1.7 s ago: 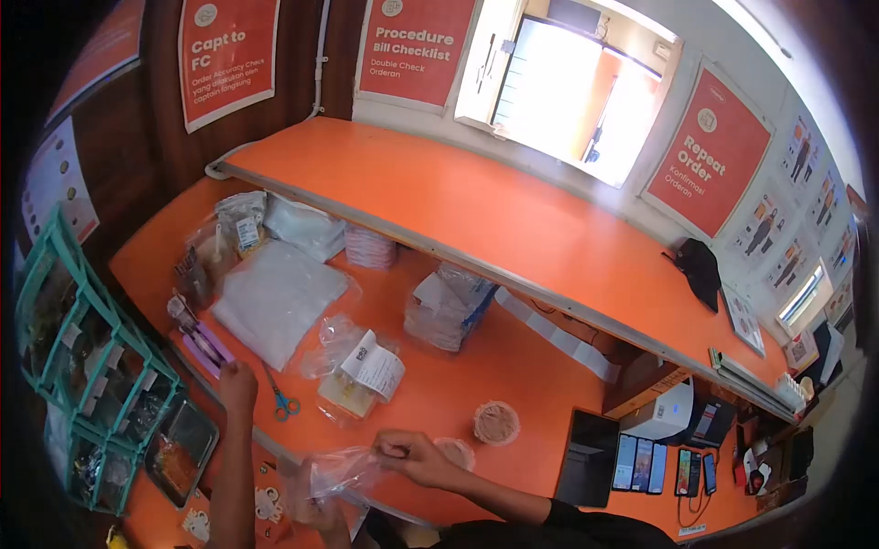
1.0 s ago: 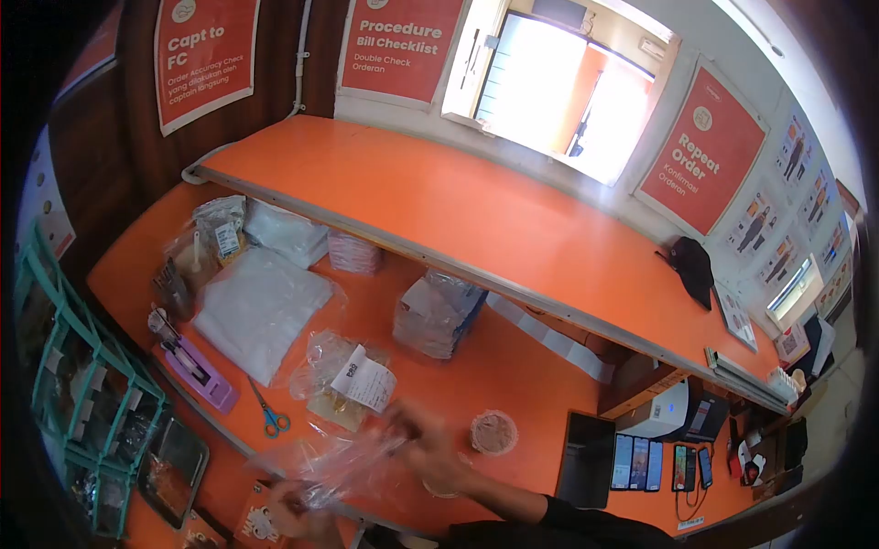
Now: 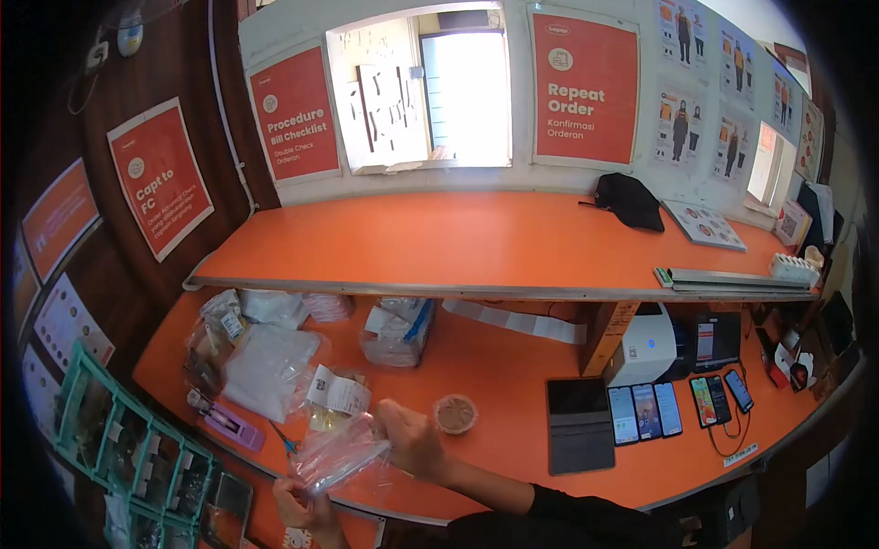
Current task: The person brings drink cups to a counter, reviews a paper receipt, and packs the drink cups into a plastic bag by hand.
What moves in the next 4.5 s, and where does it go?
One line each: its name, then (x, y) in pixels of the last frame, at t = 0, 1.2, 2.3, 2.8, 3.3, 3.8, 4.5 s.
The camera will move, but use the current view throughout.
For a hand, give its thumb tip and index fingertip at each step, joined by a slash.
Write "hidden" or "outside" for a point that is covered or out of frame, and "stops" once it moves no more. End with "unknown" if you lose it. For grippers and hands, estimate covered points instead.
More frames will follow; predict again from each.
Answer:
clear plastic bag: (339, 454) (406, 494) (338, 521) (330, 538) (351, 523) (490, 494) (475, 490)
lidded cup of yellow drink: (455, 413) (455, 413) (455, 413) (455, 413) (455, 413) (445, 415) (476, 485)
left hand: (312, 474)/(293, 482) (400, 500)/(398, 483) (349, 534)/(342, 526) outside/(329, 548) (355, 540)/(340, 529) (468, 515)/(473, 490) (483, 498)/(474, 478)
right hand: (372, 426)/(379, 415) (399, 490)/(369, 467) (351, 530)/(333, 526) (347, 535)/(320, 528) (373, 508)/(352, 501) (450, 436)/(432, 399) (477, 499)/(469, 464)

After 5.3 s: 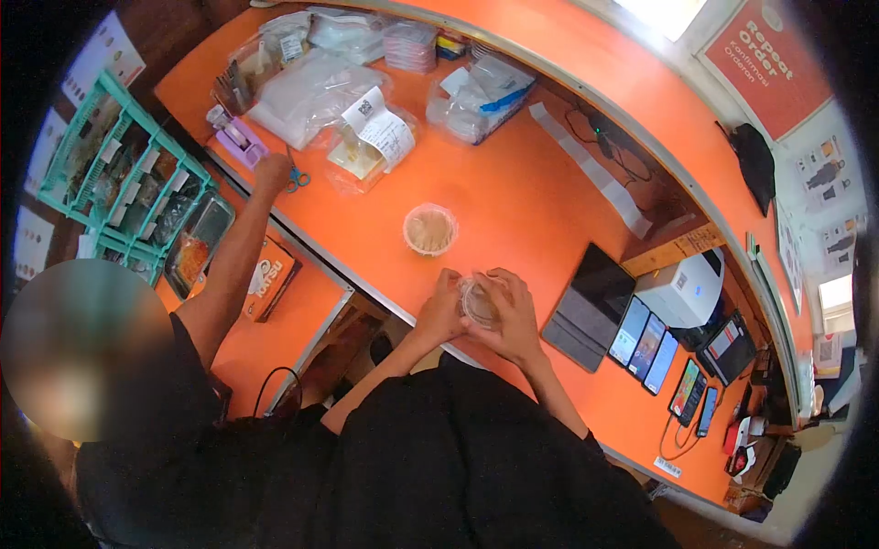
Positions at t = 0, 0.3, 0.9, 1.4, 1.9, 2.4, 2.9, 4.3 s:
clear plastic bag: (474, 307) (487, 314) (407, 276) (408, 276) (406, 278) (407, 276) (408, 277) (404, 247)
lidded cup of yellow drink: (479, 303) (486, 305) (405, 269) hidden hidden hidden hidden hidden
lidded cup of yellow drink with label: (430, 229) (430, 229) (441, 215) (404, 263) (403, 263) (407, 264) (408, 261) (404, 269)
left hand: (479, 320)/(473, 283) (483, 329)/(474, 286) (420, 292)/(404, 266) (420, 284)/(403, 251) (423, 284)/(403, 254) (422, 281)/(406, 256) (416, 285)/(403, 254) (383, 206)/(381, 182)
right hand: (473, 314)/(483, 271) (456, 263)/(450, 220) (440, 244)/(443, 198) (409, 264)/(401, 233) (398, 267)/(399, 234) (403, 258)/(399, 235) (377, 249)/(396, 207) (440, 198)/(428, 185)

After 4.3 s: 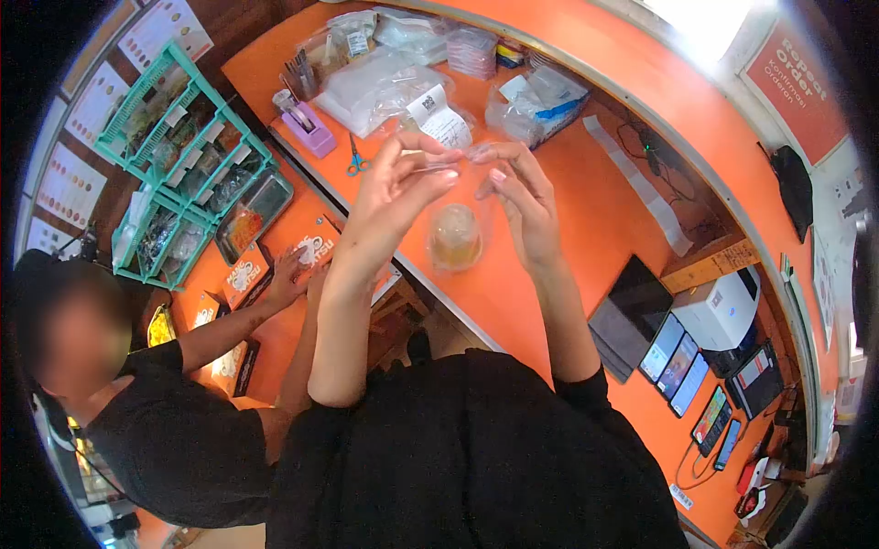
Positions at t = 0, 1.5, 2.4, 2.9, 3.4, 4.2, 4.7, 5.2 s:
clear plastic bag: (457, 213) (453, 221) (469, 53) (466, 24) (321, 112) (340, 257) (340, 269) (343, 273)
lidded cup of yellow drink: hidden hidden (487, 107) (481, 104) (363, 214) hidden hidden hidden
lidded cup of yellow drink with label: (455, 233) (448, 245) (457, 28) (462, 13) (329, 146) hidden hidden hidden
left hand: (443, 171)/(443, 153) (474, 220)/(480, 202) outside outside (268, 28)/(247, 54) (331, 254)/(334, 244) (268, 243)/(275, 234) (212, 307)/(216, 296)
right hand: (493, 174)/(483, 164) (458, 173)/(456, 185) (477, 171)/(488, 170) (464, 165)/(523, 118) (398, 172)/(340, 206) (290, 121)/(291, 127) (266, 104)/(268, 104) (264, 94)/(268, 97)

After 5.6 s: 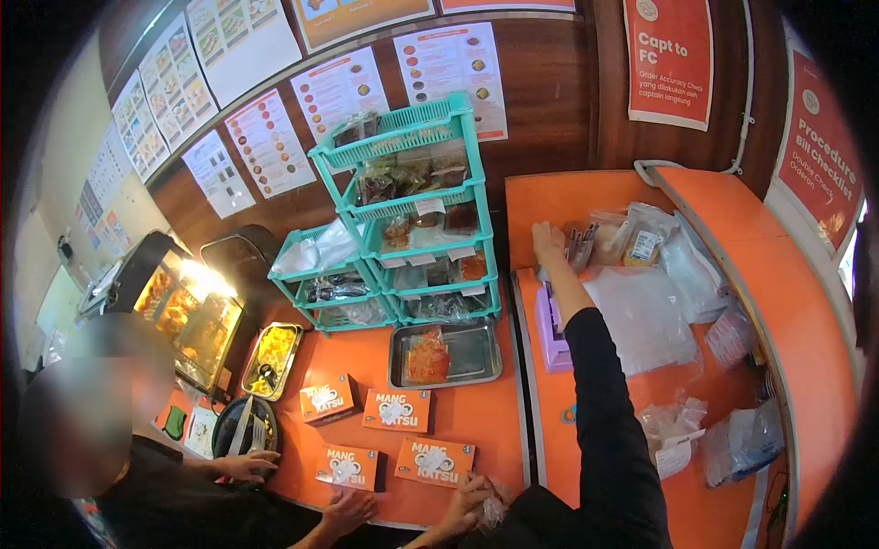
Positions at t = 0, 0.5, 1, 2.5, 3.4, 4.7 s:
left hand: (475, 486)/(482, 476) (486, 502)/(489, 492) (479, 487)/(484, 479) (492, 499)/(500, 492) (496, 493)/(492, 489) (498, 505)/(501, 492)
right hand: (538, 237)/(537, 235) (533, 389)/(531, 395) (493, 507)/(498, 503) (513, 484)/(515, 484) (507, 491)/(512, 486) (503, 500)/(507, 494)

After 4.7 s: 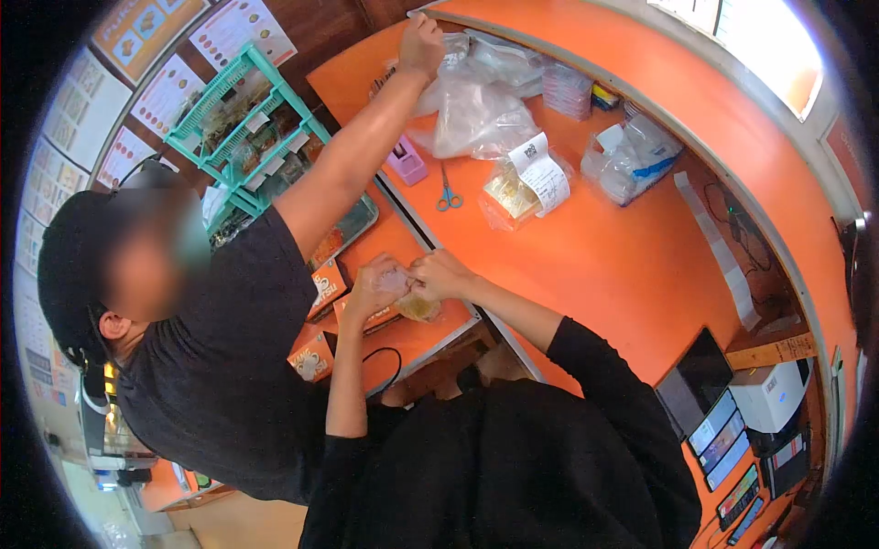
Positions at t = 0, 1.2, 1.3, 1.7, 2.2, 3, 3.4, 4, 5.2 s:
clear plastic bag: (409, 294) (421, 301) (437, 309) (476, 247) (501, 237) stops
lidded cup of yellow drink: hidden (459, 334) (468, 347) (495, 266) (510, 258) stops
lidded cup of yellow drink with label: (418, 301) (424, 302) (436, 308) (481, 249) (498, 236) (509, 245) stops
long white paper label strip: (720, 248) (720, 248) (720, 248) (720, 248) (725, 251) (669, 263) (632, 340) (587, 361) (664, 530)
left hand: (406, 285)/(401, 270) (412, 312)/(428, 272) (405, 316)/(438, 275) (497, 251)/(471, 222) (515, 240)/(486, 209) (584, 382)/(587, 374) (589, 351)/(602, 345) (620, 349)/(616, 292) (681, 523)/(692, 526)
right hand: (415, 285)/(417, 279) (490, 308)/(487, 309) (492, 309)/(490, 310) (557, 305)/(553, 305) (713, 272)/(724, 259) (670, 287)/(679, 281) (643, 331)/(639, 334) (603, 436)/(598, 430) (675, 537)/(676, 539)

